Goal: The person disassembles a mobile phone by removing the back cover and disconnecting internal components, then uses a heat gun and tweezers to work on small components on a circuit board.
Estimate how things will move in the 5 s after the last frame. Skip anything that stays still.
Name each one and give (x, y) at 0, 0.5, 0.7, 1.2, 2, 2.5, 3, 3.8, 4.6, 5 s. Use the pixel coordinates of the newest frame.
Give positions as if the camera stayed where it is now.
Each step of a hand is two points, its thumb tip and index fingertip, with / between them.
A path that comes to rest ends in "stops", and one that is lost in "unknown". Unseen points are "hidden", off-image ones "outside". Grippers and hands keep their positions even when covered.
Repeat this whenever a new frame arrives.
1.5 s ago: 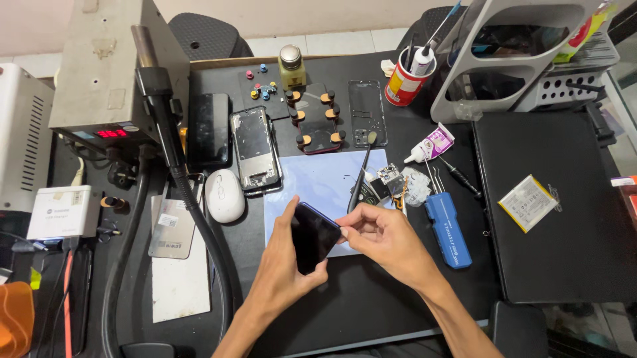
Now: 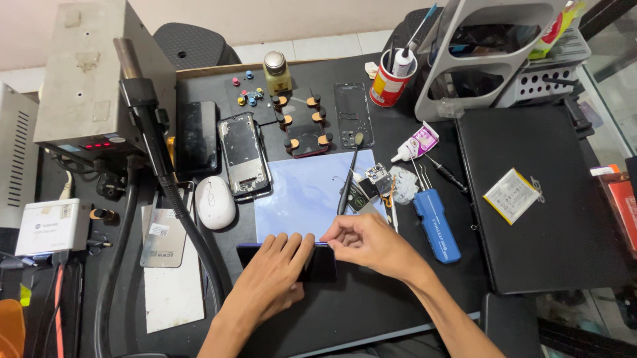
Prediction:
smartphone body with black screen and exposed internals: (289, 263) (291, 218) (277, 211) (273, 226) (261, 222) (264, 222) (264, 221) (273, 226) (278, 224) (268, 225)
blue-purple phone frame: (289, 258) (293, 214) (277, 210) (270, 227) (257, 223) (261, 224) (262, 222) (270, 227) (275, 225) (265, 226)
left hand: (293, 289)/(307, 239) (281, 238)/(263, 194) (270, 228)/(250, 189) (276, 235)/(270, 195) (257, 222)/(271, 201) (262, 222)/(270, 202) (263, 226)/(263, 199) (258, 219)/(287, 222) (271, 225)/(285, 209) (256, 221)/(279, 210)
right hand: (331, 248)/(326, 246) (317, 243)/(319, 230) (305, 264)/(307, 246) (292, 291)/(301, 265) (296, 276)/(284, 247) (301, 272)/(290, 246) (304, 266)/(293, 244) (305, 264)/(284, 245) (301, 281)/(296, 259) (300, 282)/(294, 253)

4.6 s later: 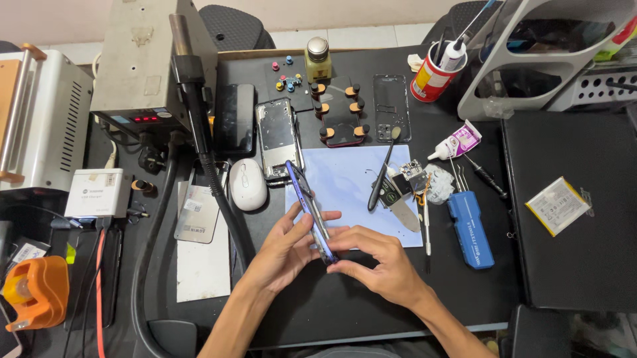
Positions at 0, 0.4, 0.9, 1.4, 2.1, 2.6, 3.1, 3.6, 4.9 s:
smartphone body with black screen and exposed internals: (314, 212) (305, 211) (338, 232) (340, 234) (346, 238) (342, 229) (344, 232) (359, 251) (343, 264)
blue-purple phone frame: (311, 213) (302, 212) (343, 234) (345, 235) (348, 239) (345, 229) (347, 232) (362, 251) (344, 259)
left hand: (307, 212)/(320, 198) (293, 206)/(314, 198) (353, 268)/(331, 195) (355, 266)/(330, 197) (358, 272)/(335, 204) (343, 264)/(321, 194) (336, 267)/(327, 198) (342, 288)/(351, 217) (332, 273)/(363, 243)
right hand: (332, 271)/(330, 249) (331, 272)/(329, 242) (360, 242)/(362, 195) (361, 242)/(363, 196) (378, 216)/(368, 200) (383, 219)/(371, 205) (383, 225)/(373, 219) (389, 241)/(371, 219) (385, 270)/(383, 267)

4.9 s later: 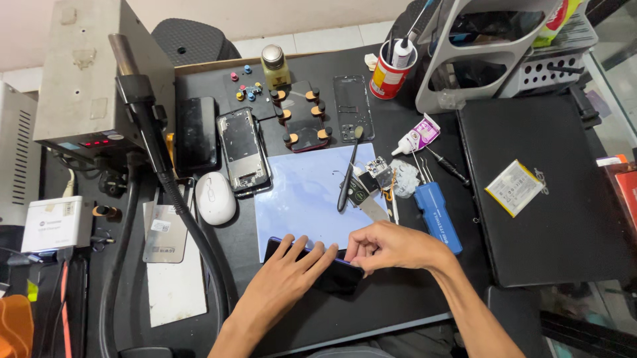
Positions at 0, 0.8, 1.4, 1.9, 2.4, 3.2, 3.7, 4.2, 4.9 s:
smartphone body with black screen and exposed internals: (314, 266) (325, 254) (323, 263) (321, 259) (320, 255) (319, 257) (321, 256) (298, 235) (274, 225)
blue-purple phone frame: (315, 262) (330, 254) (337, 265) (321, 259) (323, 255) (326, 258) (328, 258) (297, 235) (276, 225)
left hand: (304, 277)/(331, 243) (335, 298)/(326, 221) (325, 296)/(333, 229) (294, 253)/(346, 245) (297, 249)/(342, 247) (308, 255)/(340, 230) (306, 252)/(339, 229) (272, 233)/(314, 221) (251, 222)/(287, 209)
right hand: (355, 267)/(354, 265) (347, 264)/(328, 208) (346, 238)/(335, 213) (340, 248)/(336, 200) (336, 236)/(343, 196) (355, 221)/(357, 209) (354, 216)/(359, 208) (339, 223)/(342, 194) (299, 282)/(299, 273)

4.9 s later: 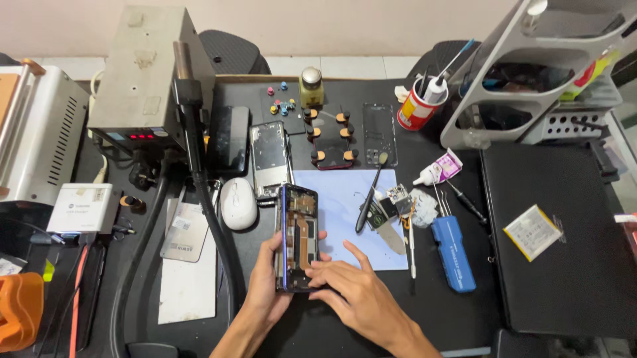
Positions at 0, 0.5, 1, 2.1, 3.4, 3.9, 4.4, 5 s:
smartphone body with black screen and exposed internals: (298, 239) (306, 242) (308, 246) (334, 269) (309, 248) (311, 246) stops
blue-purple phone frame: (300, 239) (308, 242) (310, 246) (341, 274) (394, 259) (359, 283) (384, 270) (350, 283)
left hand: (277, 233)/(311, 225) (284, 238)/(316, 230) (284, 245)/(313, 238) (320, 271)/(335, 246) (304, 250)/(305, 237) (305, 251)/(281, 221) (307, 254)/(292, 228) (315, 254)/(317, 253)
right hand: (316, 298)/(317, 289) (323, 309)/(323, 297) (327, 316)/(329, 300) (350, 260)/(340, 249) (367, 254)/(374, 238) (357, 268)/(363, 255) (352, 274)/(350, 257) (350, 268)/(339, 281)

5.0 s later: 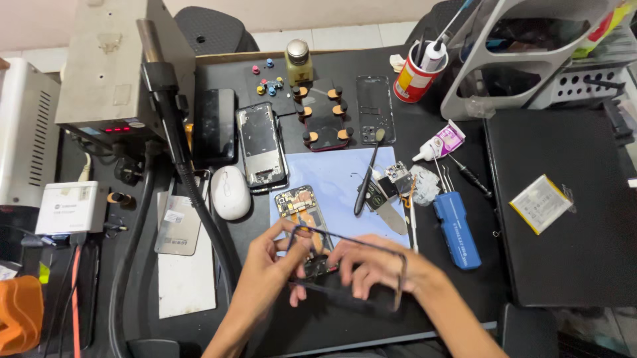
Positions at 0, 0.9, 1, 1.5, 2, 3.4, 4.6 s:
small orange flex cable: (407, 201) (407, 201) (407, 201) (407, 201) hidden hidden (345, 264)
left hand: (307, 241)/(309, 238) (315, 248)/(308, 251) (315, 247)/(310, 249) (320, 247)/(319, 251) (327, 253)/(327, 250) (324, 252)/(329, 249) (318, 249)/(331, 251)
right hand: (345, 252)/(335, 266) (347, 242)/(361, 245) (346, 240)/(360, 242) (402, 215)/(414, 199) (403, 207)/(413, 199) (410, 200)/(418, 202) (351, 261)/(357, 255)

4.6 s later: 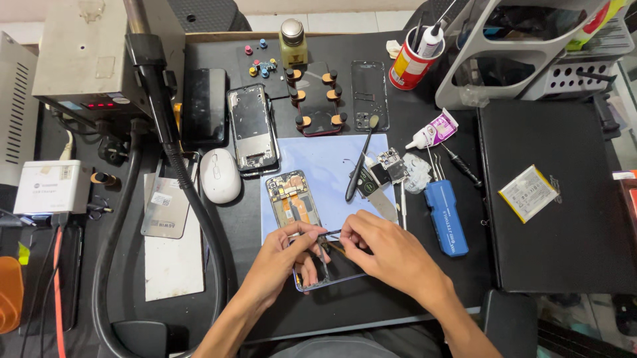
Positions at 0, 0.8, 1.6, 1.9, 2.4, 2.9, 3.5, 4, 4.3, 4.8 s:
blue-purple phone frame: (343, 257) (343, 261) (345, 262) (347, 263) (344, 267) (328, 264) (325, 275) (317, 275) (331, 276) (334, 276)
small orange flex cable: (338, 248) (332, 243) (333, 240) (333, 240) (328, 250) (334, 263) (327, 277) hidden hidden hidden
left hand: (311, 232)/(324, 235) (310, 234)/(326, 240) (313, 234)/(328, 242) (314, 234)/(328, 243) (298, 220)/(331, 242) (329, 254)/(339, 228) (331, 264)/(343, 237) (331, 271)/(333, 233) (336, 270)/(329, 242) (336, 269)/(330, 243)
right hand: (345, 244)/(351, 239) (343, 244)/(352, 239) (345, 245)/(353, 240) (345, 244)/(355, 238) (344, 251)/(345, 242) (339, 255)/(340, 245) (339, 266)/(340, 262) (343, 265)/(342, 261) (336, 262)/(335, 260) (333, 266)/(339, 261)

